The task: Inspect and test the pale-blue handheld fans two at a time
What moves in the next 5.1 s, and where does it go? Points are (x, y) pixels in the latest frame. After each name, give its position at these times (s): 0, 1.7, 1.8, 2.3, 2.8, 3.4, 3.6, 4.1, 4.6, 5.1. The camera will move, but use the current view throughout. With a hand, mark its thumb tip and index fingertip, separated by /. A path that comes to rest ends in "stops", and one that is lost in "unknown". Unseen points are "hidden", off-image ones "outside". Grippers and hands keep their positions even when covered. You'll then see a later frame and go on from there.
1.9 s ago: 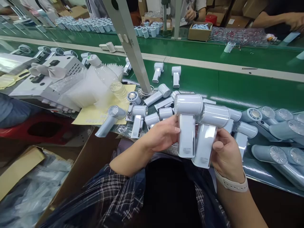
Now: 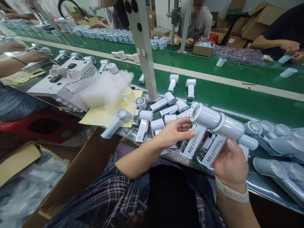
pale-blue handheld fan: (199, 127) outside outside outside (225, 130) (236, 130) stops
pale-blue handheld fan: (222, 136) outside outside outside (237, 130) (248, 131) stops
pale-blue handheld fan: (236, 138) (236, 138) (236, 138) (235, 146) (200, 98) (196, 138) (190, 159) (189, 134) (161, 111) (156, 111)
pale-blue handheld fan: (247, 146) (247, 146) (247, 146) (257, 155) (218, 114) (227, 143) (224, 141) (230, 136) (171, 106) (164, 105)
white charging cable: hidden (191, 154) (191, 154) (191, 154) (191, 154) (191, 154) (191, 154) (191, 154) (191, 154) (181, 143)
left hand: (200, 137)/(197, 126) (290, 150)/(283, 127) (259, 141)/(252, 126) (245, 150)/(247, 137) (187, 107)/(193, 74) (198, 152)/(221, 127) (210, 156)/(218, 121) (188, 136)/(199, 132) (152, 110)/(174, 114) (139, 107)/(166, 117)
right hand: (224, 136)/(216, 127) outside outside outside (226, 135)/(236, 122) (201, 164)/(192, 134) (185, 154)/(183, 142) (200, 143)/(216, 127) (190, 140)/(189, 142) (183, 142)/(181, 142)

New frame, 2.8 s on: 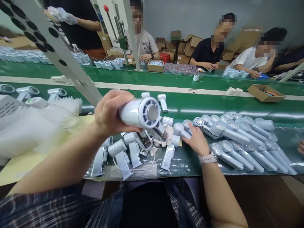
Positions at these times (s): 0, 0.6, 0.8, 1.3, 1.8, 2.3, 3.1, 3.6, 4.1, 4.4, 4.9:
pale-blue handheld fan: (143, 115) (112, 162) (104, 187) (125, 155) (101, 139) (94, 141) (92, 144) (95, 151) (112, 144) (125, 140) (133, 142)
pale-blue handheld fan: (154, 127) (135, 157) (134, 157) (156, 145) (104, 134) (93, 135) (91, 138) (99, 138) (136, 140) (152, 139) (153, 141)
white charging cable: (135, 168) (135, 168) (135, 168) (135, 168) (135, 168) (139, 160) (124, 168) (132, 163) (132, 171) hidden hidden
left hand: (133, 125)/(127, 98) (141, 167)/(145, 141) (154, 166)/(151, 134) (131, 155)/(153, 144) (90, 141)/(126, 134) (72, 143)/(117, 141) (71, 143)/(117, 143) (65, 161)/(119, 150) (122, 147)/(135, 139) (140, 155)/(142, 143) (145, 158)/(147, 143)
right hand: (185, 135)/(189, 122) (146, 178)/(145, 149) (133, 174)/(136, 160) (152, 155)/(167, 134) (154, 152)/(154, 155) (142, 158)/(143, 159) (128, 163)/(133, 173) (136, 156)/(138, 167) (149, 152)/(153, 136) (163, 147)/(164, 140) unknown

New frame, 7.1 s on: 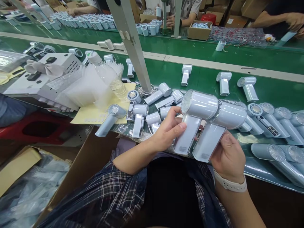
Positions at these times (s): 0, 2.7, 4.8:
pale-blue handheld fan: (195, 117) (168, 116) (242, 145)
pale-blue handheld fan: (221, 125) (269, 144) (259, 148)
left hand: (189, 123)/(185, 116) (187, 146)/(201, 100) unknown
right hand: (223, 129)/(209, 123) (285, 173)/(300, 133) unknown

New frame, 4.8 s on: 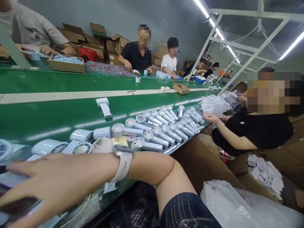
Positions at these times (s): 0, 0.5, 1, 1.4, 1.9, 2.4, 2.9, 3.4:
pale-blue handheld fan: (104, 106) (82, 121) outside hidden hidden hidden hidden hidden
white charging cable: (81, 209) (81, 209) (81, 209) (81, 209) (81, 209) (63, 224) (74, 214) (79, 205)

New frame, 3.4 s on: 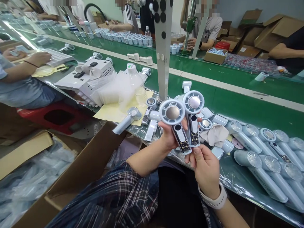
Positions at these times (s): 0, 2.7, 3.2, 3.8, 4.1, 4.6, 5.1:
pale-blue handheld fan: (176, 124) (212, 154) (215, 136) (217, 136) (210, 135) (208, 139) (210, 133)
pale-blue handheld fan: (193, 113) (222, 129) (263, 153) (240, 145) (242, 147) (241, 150) (237, 146)
left hand: (158, 122)/(185, 131) (200, 154)/(201, 135) (225, 159)/(219, 150) (223, 159)/(217, 144) (217, 158)/(212, 144) (215, 150)/(208, 139) (218, 146)/(209, 138)
right hand: (195, 144)/(192, 160) (210, 153)/(209, 134) (243, 164)/(241, 153) (226, 156)/(228, 147) (228, 157)/(227, 148) (232, 155)/(226, 150) (231, 153)/(224, 149)

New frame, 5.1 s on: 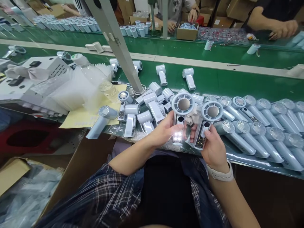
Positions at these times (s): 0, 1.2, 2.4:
pale-blue handheld fan: (181, 115) (184, 116) (192, 121)
pale-blue handheld fan: (209, 120) (211, 122) (217, 127)
left hand: (187, 125)/(182, 119) (188, 129)/(188, 119) (188, 133)/(183, 122)
right hand: (203, 128)/(199, 126) (214, 124)/(200, 120) (217, 125)/(211, 120)

